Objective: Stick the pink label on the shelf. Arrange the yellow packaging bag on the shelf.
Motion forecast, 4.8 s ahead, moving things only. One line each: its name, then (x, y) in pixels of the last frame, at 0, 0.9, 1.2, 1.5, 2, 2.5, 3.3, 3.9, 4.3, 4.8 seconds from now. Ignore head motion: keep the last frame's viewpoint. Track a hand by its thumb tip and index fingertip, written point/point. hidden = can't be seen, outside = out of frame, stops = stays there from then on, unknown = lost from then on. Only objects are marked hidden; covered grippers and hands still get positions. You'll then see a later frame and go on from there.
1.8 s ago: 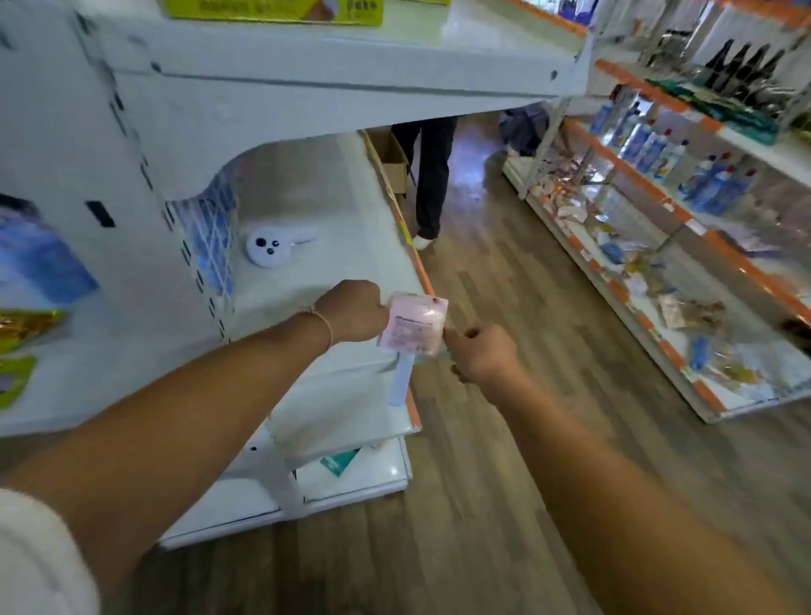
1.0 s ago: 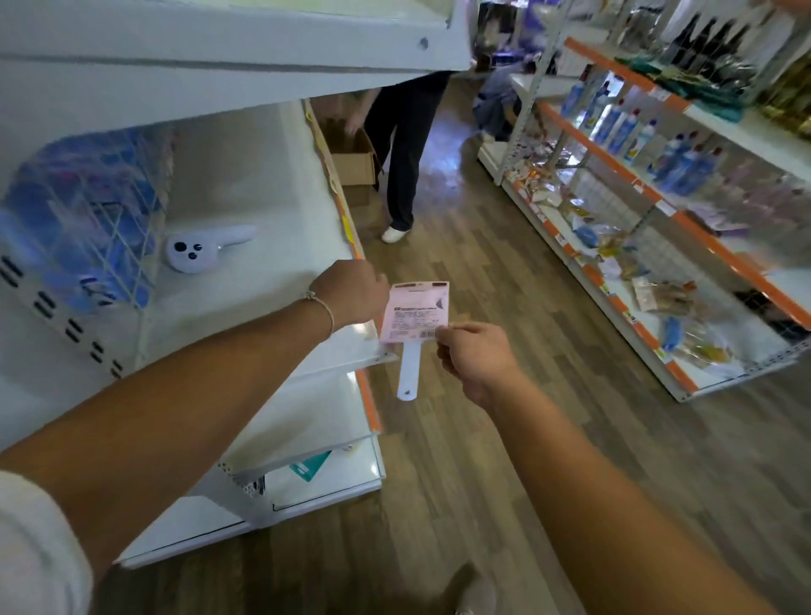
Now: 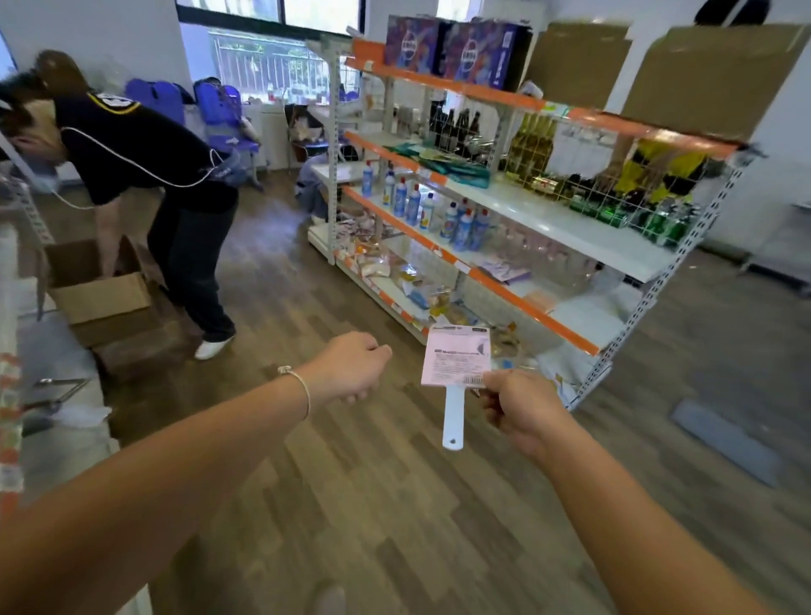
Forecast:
pink-labelled hand mirror with pale blue handle: (456, 366) (406, 214) (406, 191) (410, 164) (394, 148) (386, 137) (392, 137) (379, 137) stops
left hand: (386, 347)/(381, 369) (373, 206)/(371, 222) (376, 178)/(378, 191) (388, 155)/(388, 167) (382, 145)/(385, 151) (376, 133)/(378, 139) (385, 133)/(384, 134) (373, 132)/(370, 135) (370, 138)/(367, 139) (404, 130)/(400, 132)
right hand: (486, 385)/(473, 383) (421, 218)/(414, 218) (419, 195)/(413, 195) (423, 166)/(418, 167) (404, 152)/(400, 150) (393, 138)/(390, 138) (402, 134)/(400, 136) (395, 135)/(394, 136) (392, 135)/(391, 135) (409, 134)/(406, 135)

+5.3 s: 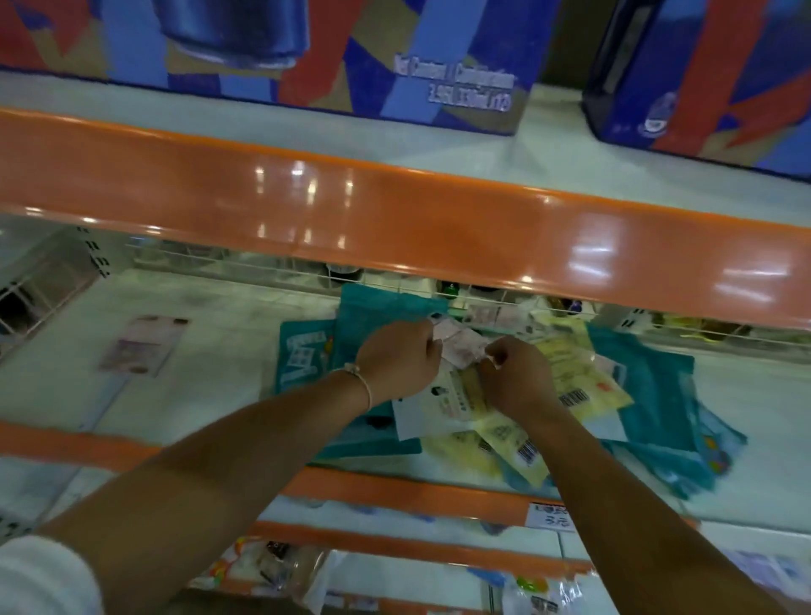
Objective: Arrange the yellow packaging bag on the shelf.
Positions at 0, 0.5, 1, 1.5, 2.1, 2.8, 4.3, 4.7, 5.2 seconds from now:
pink-labelled hand mirror with white handle: (461, 344) (458, 339) (340, 311) (193, 344) (163, 363) (154, 371) stops
pink-labelled hand mirror with green handle: (498, 314) (498, 314) (498, 314) (498, 314) (498, 314) (498, 314) (506, 322) (489, 295) (317, 320)
left hand: (439, 338)/(421, 354) (433, 336)/(416, 361) (306, 318)/(320, 332) (141, 335)/(153, 354) (142, 334)/(140, 343) (383, 316)/(373, 328) (437, 321)/(435, 328) (419, 318)/(415, 283) (268, 344)/(256, 338)
right hand: (485, 360)/(486, 353) (481, 366)/(491, 376) (365, 344)/(373, 365) (187, 387)/(210, 389) (157, 386)/(179, 380) (423, 338)/(431, 338) (520, 326)/(525, 320) (501, 312)/(511, 303) (338, 327)/(338, 308)

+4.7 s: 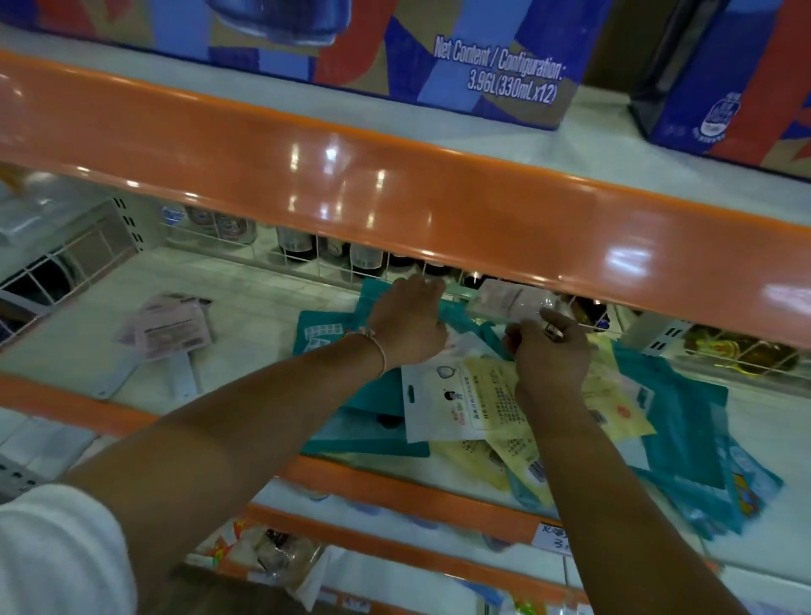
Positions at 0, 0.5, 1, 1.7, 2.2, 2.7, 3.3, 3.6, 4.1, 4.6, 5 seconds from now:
pink-labelled hand mirror with green handle: (514, 303) (340, 313) (214, 310) (217, 323) (172, 324) stops
yellow and white packaging bag: (471, 398) (471, 398) (471, 398) (471, 398) (471, 398) (494, 401) (496, 398) (457, 380) (384, 371) (303, 344) (217, 347)
left hand: (441, 319)/(440, 285) (288, 331)/(277, 324) (178, 332)/(166, 320) (174, 327)/(176, 323) (336, 329)/(342, 326) (488, 408)/(475, 354) (461, 435)/(486, 356) (413, 388)/(439, 366) (354, 339)/(385, 308) (258, 297)/(277, 314) (207, 312)/(220, 327)
right hand: (526, 321)/(538, 313) (359, 321)/(360, 303) (251, 320)/(261, 303) (267, 324)/(274, 312) (413, 332)/(424, 319) (545, 368)/(550, 352) (546, 367)/(546, 352) (519, 355)/(518, 344) (414, 334)/(413, 337) (334, 338)/(341, 327) (259, 331)/(266, 325)

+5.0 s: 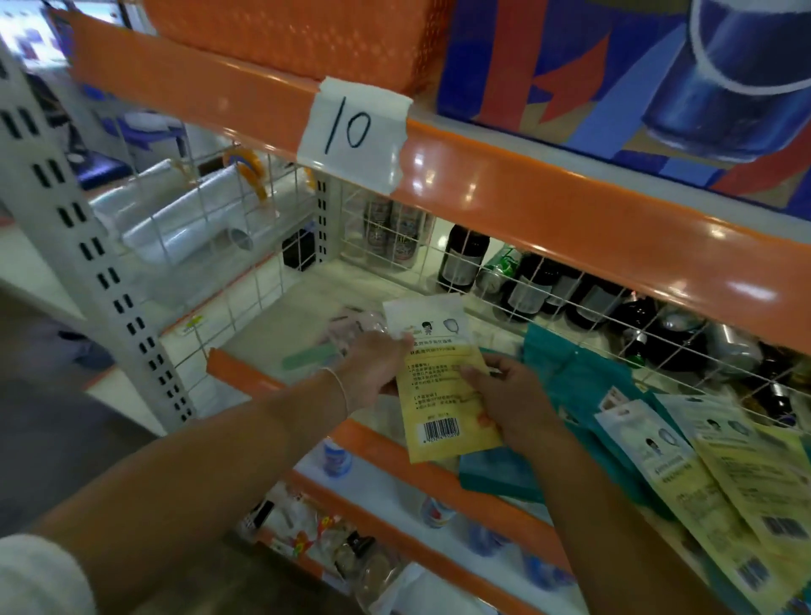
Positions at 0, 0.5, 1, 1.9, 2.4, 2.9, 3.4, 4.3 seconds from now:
yellow and white packaging bag: (441, 377) (368, 348) (469, 380) outside outside outside outside outside
yellow and white packaging bag: (750, 469) (750, 469) (750, 469) (750, 469) (750, 469) (750, 469) (750, 469) (780, 478)
left hand: (411, 337)/(415, 351) (340, 310)/(344, 328) (451, 332)/(447, 358) outside outside outside outside (785, 480)/(774, 480)
right hand: (461, 365)/(464, 359) (425, 348)/(427, 341) (479, 365)/(477, 365) outside outside outside outside outside

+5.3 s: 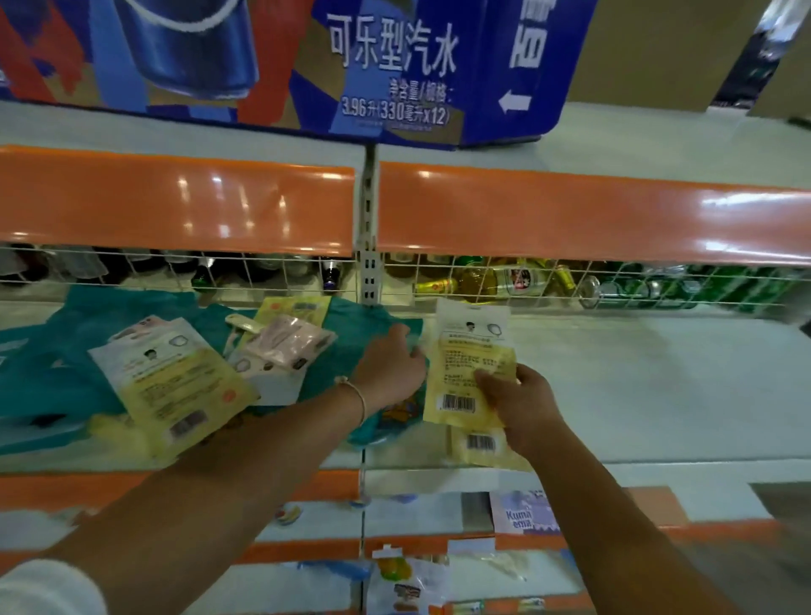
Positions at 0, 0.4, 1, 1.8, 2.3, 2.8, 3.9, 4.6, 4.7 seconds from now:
yellow and white packaging bag: (471, 365) (498, 391) (508, 394) (479, 400) (479, 400) (479, 400) (479, 400) hidden hidden
yellow and white packaging bag: (171, 384) (171, 384) (171, 384) (171, 384) (158, 383) (158, 383) (429, 363) (505, 394) (500, 394)
left hand: (420, 345)/(417, 339) (453, 415)/(464, 429) (457, 387)/(465, 393) (190, 355)/(200, 367) (111, 405)/(103, 421) (125, 384)/(119, 396) (389, 341)/(386, 360) (452, 367)/(453, 375) (448, 367)/(449, 374)
right hand: (474, 376)/(481, 371) (503, 391)/(516, 388) (514, 393)/(531, 373) (262, 354)/(277, 338) (142, 406)/(197, 355) (134, 371)/(193, 340) (443, 344)/(455, 338) (522, 366)/(533, 367) (520, 367)/(537, 363)

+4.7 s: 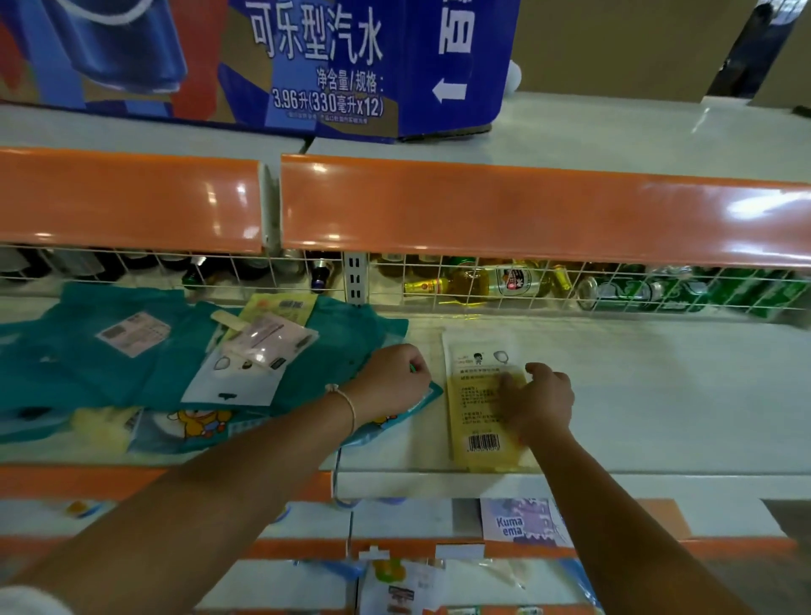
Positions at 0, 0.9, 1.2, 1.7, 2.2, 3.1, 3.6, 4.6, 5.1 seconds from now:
pink-labelled hand mirror with yellow handle: (270, 340) (259, 338) (259, 338) (248, 342) (170, 346) outside outside outside outside
yellow and white packaging bag: (248, 359) (248, 359) (248, 359) (248, 359) (248, 359) (248, 359) (248, 359) (245, 346) (241, 336)
left hand: (427, 369)/(428, 376) (193, 346)/(196, 352) (149, 356)/(156, 361) (170, 350)/(179, 348) (139, 391)/(142, 309) outside outside (139, 337)/(147, 339) (206, 342)/(206, 334)
right hand: (505, 371)/(525, 367) (243, 358)/(280, 331) (226, 368)/(273, 329) (221, 370)/(265, 328) (173, 378)/(167, 323) outside outside (215, 337)/(265, 317) (235, 356)/(285, 316)

